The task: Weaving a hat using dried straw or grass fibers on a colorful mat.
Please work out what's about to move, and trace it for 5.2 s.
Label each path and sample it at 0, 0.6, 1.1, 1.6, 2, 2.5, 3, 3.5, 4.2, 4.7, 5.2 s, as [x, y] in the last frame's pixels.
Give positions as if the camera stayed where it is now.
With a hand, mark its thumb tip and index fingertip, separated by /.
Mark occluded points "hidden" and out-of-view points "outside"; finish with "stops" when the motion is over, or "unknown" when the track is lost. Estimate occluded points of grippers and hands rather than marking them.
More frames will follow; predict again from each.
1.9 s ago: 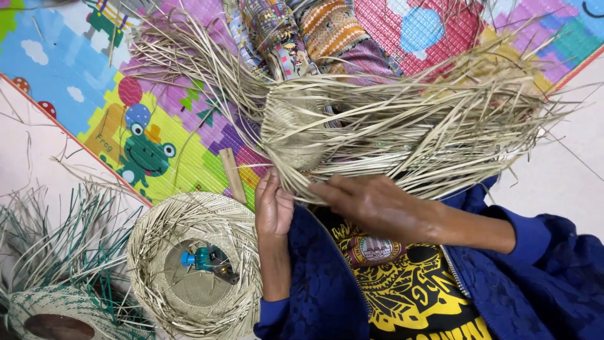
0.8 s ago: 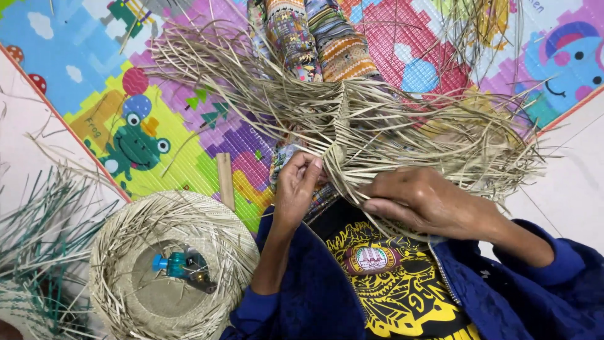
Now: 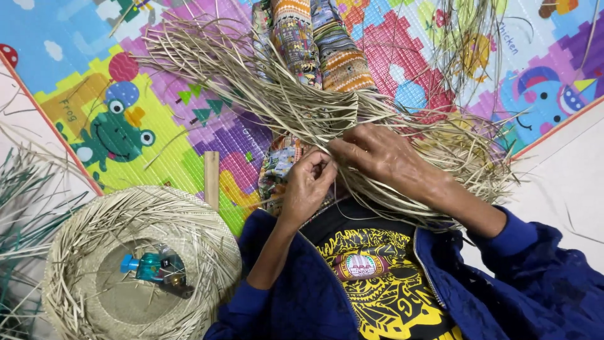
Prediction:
partly woven straw hat with long loose strands: [344, 127] [348, 128] [348, 130] [346, 129] [346, 127] [346, 123] [346, 120] [350, 120] [342, 121] [352, 122] [355, 118]
left hand: [335, 164]/[337, 171] [331, 165]/[337, 162] [338, 165]/[339, 164] [339, 166]/[339, 167] [336, 165]/[338, 167] [337, 162]/[337, 163] [333, 157]/[330, 152] [333, 156]/[331, 151] [334, 154]/[328, 145] [339, 161]/[336, 152] [338, 159]/[335, 151]
right hand: [348, 157]/[334, 145] [342, 164]/[345, 157] [345, 175]/[346, 168] [342, 161]/[339, 145] [346, 163]/[347, 157] [343, 162]/[339, 153] [344, 157]/[338, 145] [350, 151]/[331, 140] [341, 153]/[328, 138] [345, 152]/[339, 146] [343, 155]/[341, 150]

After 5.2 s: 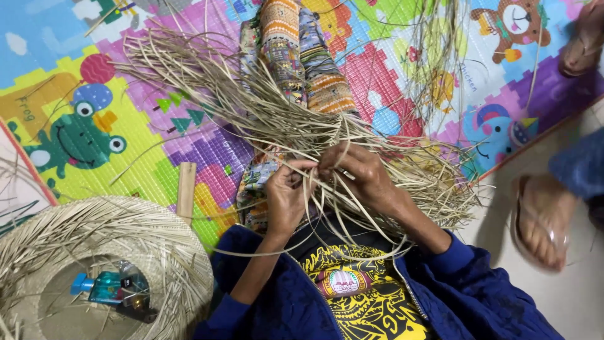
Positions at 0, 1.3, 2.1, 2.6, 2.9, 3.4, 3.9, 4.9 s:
partly woven straw hat with long loose strands: [335, 138] [330, 140] [329, 145] [324, 145] stops
left hand: [318, 175]/[314, 167] [316, 176]/[315, 169] [316, 182]/[317, 175] [314, 181]/[314, 177] [310, 180]/[309, 180] [312, 179]/[309, 175] [306, 174]/[304, 180] [314, 175]/[312, 176]
right hand: [322, 172]/[320, 167] [325, 175]/[327, 173] [315, 157]/[313, 160] [307, 164]/[313, 161] [308, 170]/[311, 165] [309, 173]/[314, 173] [322, 177]/[322, 178] [330, 178]/[329, 174]

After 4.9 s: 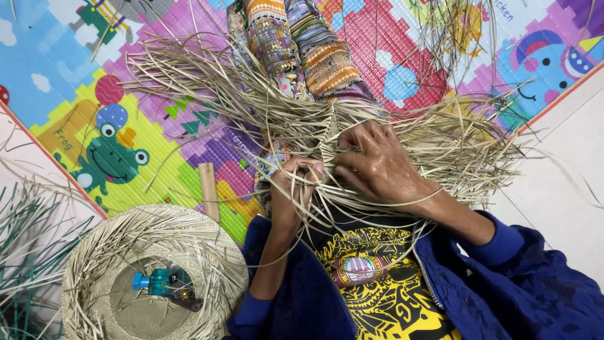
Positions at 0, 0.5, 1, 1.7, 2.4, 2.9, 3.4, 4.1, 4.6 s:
partly woven straw hat with long loose strands: [328, 132] [334, 133] [335, 133] [325, 128] [321, 122] [331, 127] [337, 125] [330, 124] [329, 134]
left hand: [322, 165]/[322, 164] [332, 167]/[329, 162] [320, 160]/[322, 159] [310, 149]/[313, 145] [320, 120]/[313, 112] [328, 123]/[323, 121] [326, 128]/[325, 125] [324, 135]/[323, 139] [171, 112]/[186, 111]
right hand: [341, 164]/[340, 160] [336, 160]/[343, 162] [360, 153]/[344, 161] [329, 159]/[323, 152] [315, 172]/[307, 154] [514, 100]/[516, 114] outside [337, 166]/[344, 147] [337, 166]/[347, 166]

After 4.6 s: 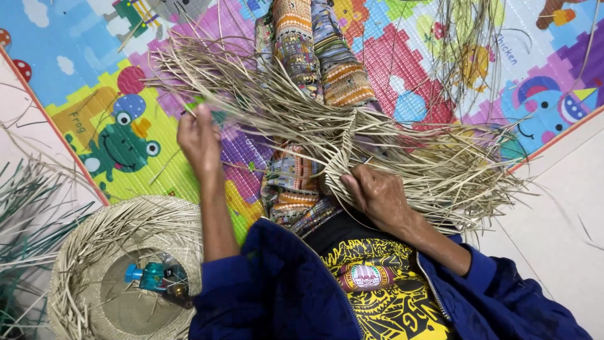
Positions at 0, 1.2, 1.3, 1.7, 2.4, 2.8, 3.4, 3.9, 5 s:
left hand: [201, 106]/[213, 108] [334, 148]/[329, 158] [336, 145]/[330, 155] [299, 149]/[300, 147] [329, 169]/[328, 167] [328, 166]/[323, 165] [336, 176]/[334, 172] [328, 172]/[309, 152] [332, 181]/[332, 185]
right hand: [348, 178]/[356, 180] [344, 179]/[351, 185] [343, 181]/[350, 188] [349, 176]/[357, 183] [350, 180]/[356, 185] [351, 178]/[358, 172] [341, 174]/[340, 171] [341, 179]/[337, 178] [346, 181]/[354, 177]

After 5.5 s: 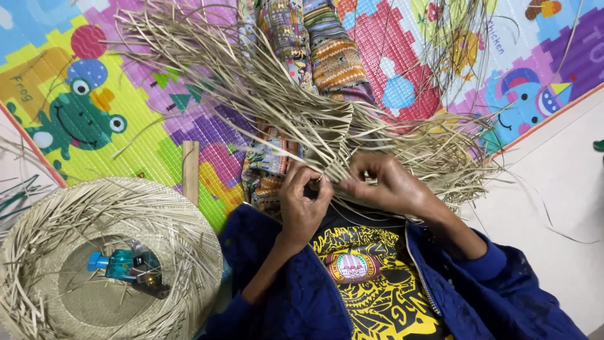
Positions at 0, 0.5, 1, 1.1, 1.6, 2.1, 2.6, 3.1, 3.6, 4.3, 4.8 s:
partly woven straw hat with long loose strands: [342, 134] [346, 121] [338, 120] [342, 119] [341, 121] [350, 121] [356, 121] [363, 121] [365, 119] [349, 128] [295, 131]
left hand: [323, 176]/[320, 180] [323, 164]/[323, 155] [314, 139]/[316, 143] [316, 140]/[317, 146] [325, 153]/[322, 157] [335, 156]/[332, 157] [350, 156]/[344, 156] [358, 157]/[333, 129] [339, 140]/[330, 116] [289, 128]/[322, 119] [306, 134]/[291, 112]
right hand: [345, 188]/[353, 190] [342, 190]/[341, 185] [348, 191]/[355, 170] [344, 182]/[351, 152] [338, 178]/[342, 148] [349, 159]/[344, 149] [359, 152]/[347, 149] [363, 155]/[372, 155] [332, 176]/[346, 170] [276, 243]/[272, 240] [228, 292]/[203, 275]

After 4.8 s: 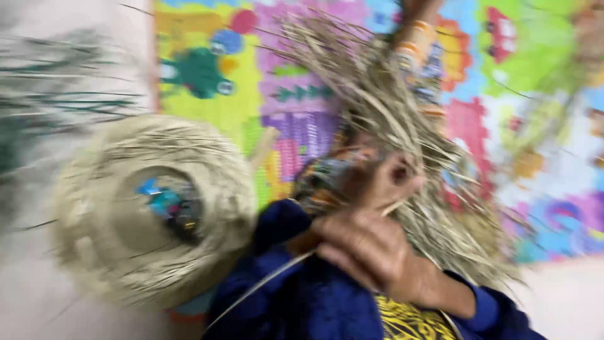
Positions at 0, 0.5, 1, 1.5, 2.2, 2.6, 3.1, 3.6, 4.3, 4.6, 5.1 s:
partly woven straw hat with long loose strands: [425, 165] [445, 193] [455, 190] [457, 180] [453, 188] [457, 191] [463, 191] [462, 189] [459, 194] stops
left hand: [401, 178]/[400, 155] [431, 244]/[428, 239] [422, 196]/[421, 192] [422, 201]/[424, 201] [426, 208]/[427, 211] [431, 216]/[431, 215] [436, 220]/[434, 217] [436, 208]/[437, 205] [431, 212]/[429, 213] [433, 209]/[431, 216] [429, 214]/[430, 212]
right hand: [330, 251]/[326, 224] [454, 224]/[453, 218] [438, 226]/[439, 229] [439, 206]/[438, 199] [452, 228]/[460, 225] [434, 229]/[440, 228] [459, 222]/[464, 224] [442, 205]/[445, 200] [464, 231]/[466, 228] [469, 242]/[461, 241] [474, 224]/[469, 211]

